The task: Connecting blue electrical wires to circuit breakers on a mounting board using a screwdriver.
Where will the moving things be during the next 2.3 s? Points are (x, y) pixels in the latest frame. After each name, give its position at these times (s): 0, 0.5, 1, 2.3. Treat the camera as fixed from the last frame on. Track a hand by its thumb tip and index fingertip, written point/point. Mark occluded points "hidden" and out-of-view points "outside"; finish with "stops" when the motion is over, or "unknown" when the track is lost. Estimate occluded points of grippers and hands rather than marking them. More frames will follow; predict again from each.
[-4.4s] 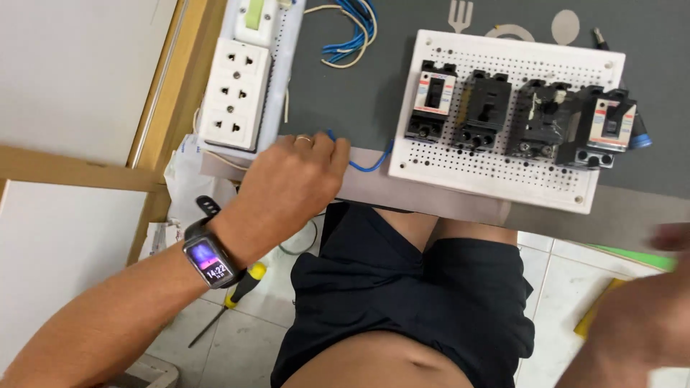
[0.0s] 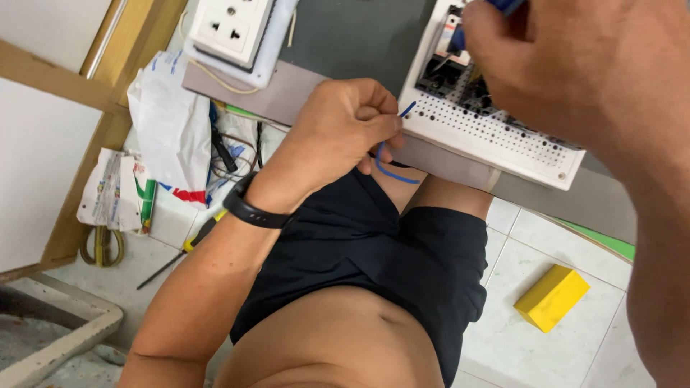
short blue wire: (382, 164) (400, 165) (423, 164) (396, 155)
blue-handled screwdriver: hidden (447, 43) (503, 30) (684, 122)
left hand: (399, 121)/(399, 125) (388, 111)/(385, 112) (399, 115)/(401, 112) (396, 117)/(406, 126)

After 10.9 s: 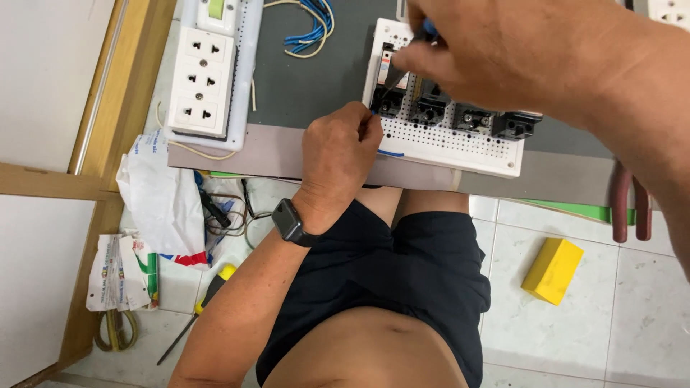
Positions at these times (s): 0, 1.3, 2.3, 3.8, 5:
dark screwdriver with blue cap: (401, 67) (405, 51) (406, 56) (538, 94) (591, 111)
bundle of blue and white wires: (309, 29) (309, 29) (309, 29) (309, 29) (318, 48)
left hand: (369, 119)/(364, 134) (369, 122)/(366, 139) (372, 121)/(369, 133) (327, 52)/(325, 42) (307, 66)/(291, 68)
right hand: (435, 57)/(419, 36) (413, 40)/(450, 30) (397, 43)/(448, 47) (553, 159)/(542, 167) (592, 128)/(604, 116)

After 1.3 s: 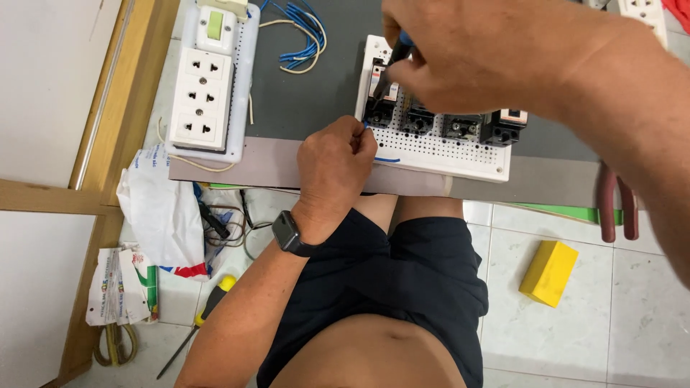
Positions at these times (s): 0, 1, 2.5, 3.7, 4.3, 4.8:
dark screwdriver with blue cap: (392, 65) (393, 70) (525, 101) (573, 116) (577, 117) (561, 101)
bundle of blue and white wires: (300, 41) (300, 41) (300, 41) (311, 63) (326, 48) (320, 56)
left hand: (361, 132)/(359, 148) (365, 131)/(362, 142) (320, 67)/(317, 58) (301, 80)/(286, 82) (325, 81)/(316, 92) (309, 40)/(299, 54)
right hand: (399, 55)/(433, 44) (384, 58)/(432, 60) (542, 162)/(531, 170) (575, 132)/(585, 121) (578, 133)/(587, 122) (581, 133)/(557, 132)

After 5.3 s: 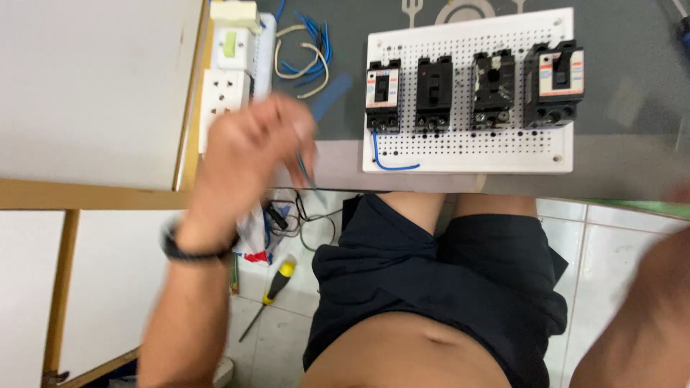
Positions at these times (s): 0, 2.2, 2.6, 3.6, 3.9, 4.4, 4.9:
dark screwdriver with blue cap: hidden (589, 331) (618, 361) (505, 243) (444, 215) (505, 213) (530, 118)
dark blue wire piece: (306, 172) (287, 136) stops
curved blue wire: hidden hidden hidden (288, 62) (380, 214) (404, 195) (407, 185)
bundle of blue and white wires: (305, 56) (318, 71) (306, 73) (302, 67) stops
left hand: (314, 120)/(314, 139) (308, 51)/(295, 54) (309, 57)/(306, 68) (277, 27)/(282, 42) (365, 194)/(378, 204) (371, 192)/(383, 180) (374, 172)/(384, 168)
right hand: (618, 180)/(615, 170) (633, 371)/outside (575, 307)/(555, 286) (467, 217)/(477, 189) (406, 197)/(403, 229) (482, 178)/(451, 183) (545, 72)/(579, 45)

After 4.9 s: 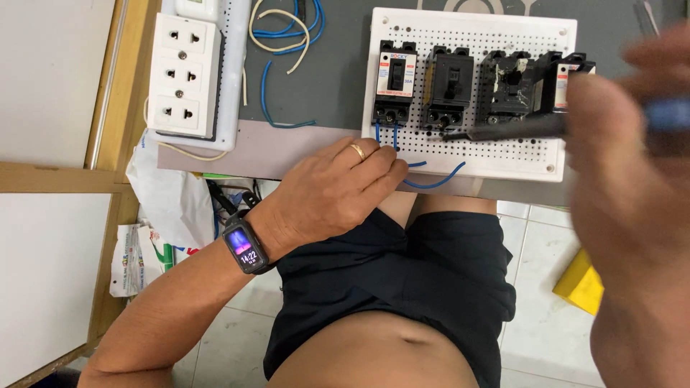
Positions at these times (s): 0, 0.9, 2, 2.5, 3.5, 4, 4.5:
dark screwdriver with blue cap: (561, 125) hidden (428, 76) (427, 62) hidden hidden (425, 72)
curved blue wire: (426, 185) (421, 185) (410, 176) (411, 176) (377, 147) (383, 154) (387, 146)
left hand: (389, 167)/(399, 164) (388, 173)/(395, 165) (379, 167)/(383, 158) (377, 166)/(387, 160) (365, 149)/(370, 147) (381, 158)/(374, 176) (388, 151)/(384, 164)
right hand: (586, 79)/(630, 55) (429, 64)/(400, 14) (430, 45)/(404, 15) (411, 47)/(391, 18) unknown

